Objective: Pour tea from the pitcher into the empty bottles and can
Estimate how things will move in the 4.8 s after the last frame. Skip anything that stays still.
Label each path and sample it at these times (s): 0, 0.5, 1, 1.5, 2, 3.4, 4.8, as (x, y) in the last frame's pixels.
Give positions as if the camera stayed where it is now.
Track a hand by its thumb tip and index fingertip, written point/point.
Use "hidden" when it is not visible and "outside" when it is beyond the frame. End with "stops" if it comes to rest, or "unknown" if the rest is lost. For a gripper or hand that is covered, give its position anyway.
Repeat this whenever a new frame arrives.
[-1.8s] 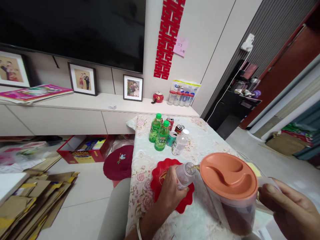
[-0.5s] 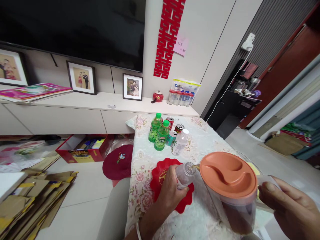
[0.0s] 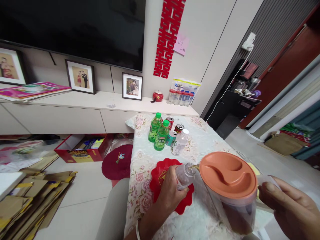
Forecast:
right hand: (261, 182)/(256, 187) (257, 182)/(255, 185) (257, 181)/(257, 184) (257, 183)/(262, 193) (258, 183)/(260, 191) (254, 184)/(254, 186) (254, 181)/(251, 185)

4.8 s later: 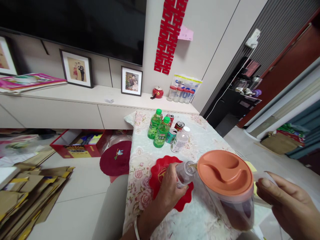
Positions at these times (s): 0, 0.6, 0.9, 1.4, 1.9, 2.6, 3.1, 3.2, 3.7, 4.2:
right hand: (256, 181)/(252, 185) (254, 183)/(255, 187) (255, 184)/(260, 189) (255, 184)/(252, 181) (256, 184)/(252, 180) (259, 182)/(260, 185) (260, 180)/(264, 189) (257, 179)/(263, 189) (258, 178)/(263, 188) (256, 175)/(259, 187)

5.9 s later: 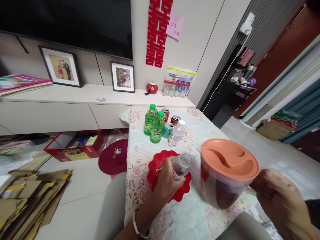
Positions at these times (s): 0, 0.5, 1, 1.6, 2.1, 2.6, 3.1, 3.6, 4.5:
clear pitcher with orange lid: (226, 173) (228, 167) (224, 167) (228, 169) stops
clear plastic bottle: (180, 167) (175, 166) (175, 166) (175, 165) (174, 166) (175, 166) (174, 166) (174, 168) (175, 170)
white bottle cap: hidden hidden hidden hidden hidden hidden hidden (212, 211) (181, 163)
right hand: (259, 169)/(260, 181) (252, 167)/(256, 184) (243, 167)/(245, 183) (246, 173)/(245, 187) (249, 182)/(238, 175) (214, 186)/(217, 183) (214, 191)/(212, 188) (211, 215)/(208, 202) (189, 165)/(177, 167)

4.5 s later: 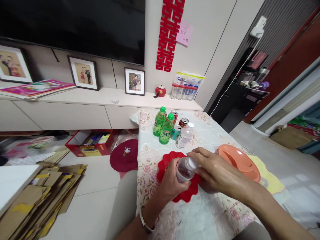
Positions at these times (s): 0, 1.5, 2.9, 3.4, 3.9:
yellow cloth: (267, 175) (267, 175) (212, 219) (207, 217) (202, 215)
right hand: (200, 165)/(188, 166) (198, 171)/(191, 173) (192, 221)/(215, 194) unknown

